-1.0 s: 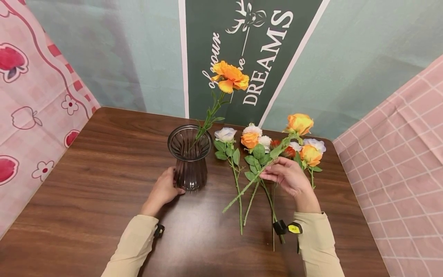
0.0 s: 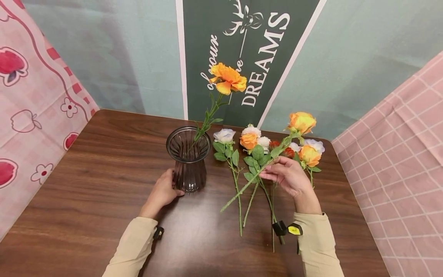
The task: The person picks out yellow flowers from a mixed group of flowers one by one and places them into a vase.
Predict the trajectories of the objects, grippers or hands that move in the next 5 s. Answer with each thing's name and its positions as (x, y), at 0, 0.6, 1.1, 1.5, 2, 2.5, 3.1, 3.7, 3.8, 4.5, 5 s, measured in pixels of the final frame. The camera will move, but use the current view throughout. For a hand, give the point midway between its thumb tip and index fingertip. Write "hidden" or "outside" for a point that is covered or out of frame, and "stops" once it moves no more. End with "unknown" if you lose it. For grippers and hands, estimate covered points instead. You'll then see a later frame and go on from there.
yellow rose with leafy stem: (276, 151) (277, 150) (278, 147) (279, 144) (280, 139) (282, 135) (285, 129) (285, 118) (285, 117) (278, 112) (271, 109)
right hand: (275, 167) (276, 166) (277, 162) (277, 159) (279, 154) (281, 149) (280, 141) (276, 131) (276, 129) (265, 125) (252, 126)

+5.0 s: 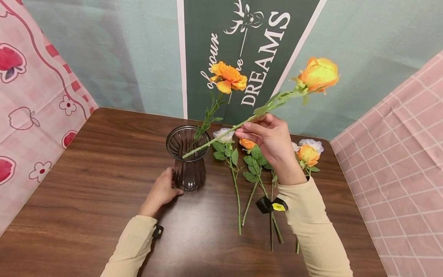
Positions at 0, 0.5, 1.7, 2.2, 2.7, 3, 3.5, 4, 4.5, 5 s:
yellow rose with leafy stem: (272, 105) (265, 105) (253, 103) (245, 102) (230, 102) (224, 103) (221, 103) (215, 102) (211, 101) (209, 103)
right hand: (253, 122) (244, 123) (234, 124) (229, 124) (217, 130) (215, 130) (214, 128) (209, 128) stops

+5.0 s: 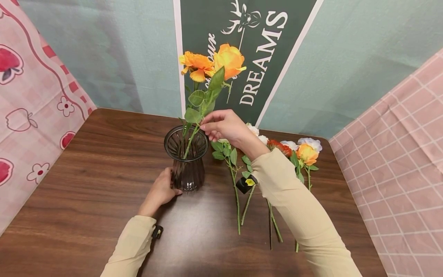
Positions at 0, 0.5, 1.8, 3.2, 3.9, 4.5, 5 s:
right hand: (204, 126) (202, 128) (225, 134) (265, 173) (267, 180) stops

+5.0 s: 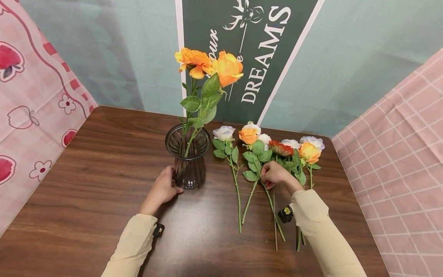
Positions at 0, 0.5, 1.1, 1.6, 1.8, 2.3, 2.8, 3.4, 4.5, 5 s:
orange-yellow rose with leafy stem: (258, 165) (261, 160) (263, 155) (264, 154) (267, 153) (273, 151) (277, 154) (281, 154) (282, 158) (285, 157)
right hand: (269, 180) (269, 174) (271, 169) (271, 168) (272, 167) (275, 164) (275, 166) (279, 165) (278, 166) (281, 162)

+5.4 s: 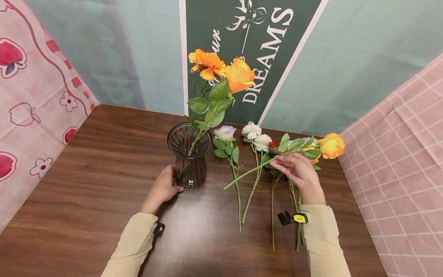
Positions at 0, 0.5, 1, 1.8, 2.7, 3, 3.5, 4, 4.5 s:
orange-yellow rose with leafy stem: (289, 152) (294, 144) (298, 134) (295, 114) (286, 102) (279, 101) (269, 100) (264, 97) (255, 96)
right hand: (289, 158) (293, 151) (295, 140) (290, 119) (276, 111) (267, 110) (260, 110) (253, 107) (245, 107)

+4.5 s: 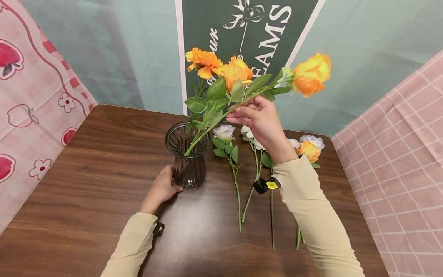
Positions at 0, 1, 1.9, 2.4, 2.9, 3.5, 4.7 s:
orange-yellow rose with leafy stem: (253, 95) (236, 99) (224, 98) (215, 100) (214, 103) stops
right hand: (243, 106) (227, 115) (214, 118) (208, 123) (210, 125) (216, 124) (248, 141)

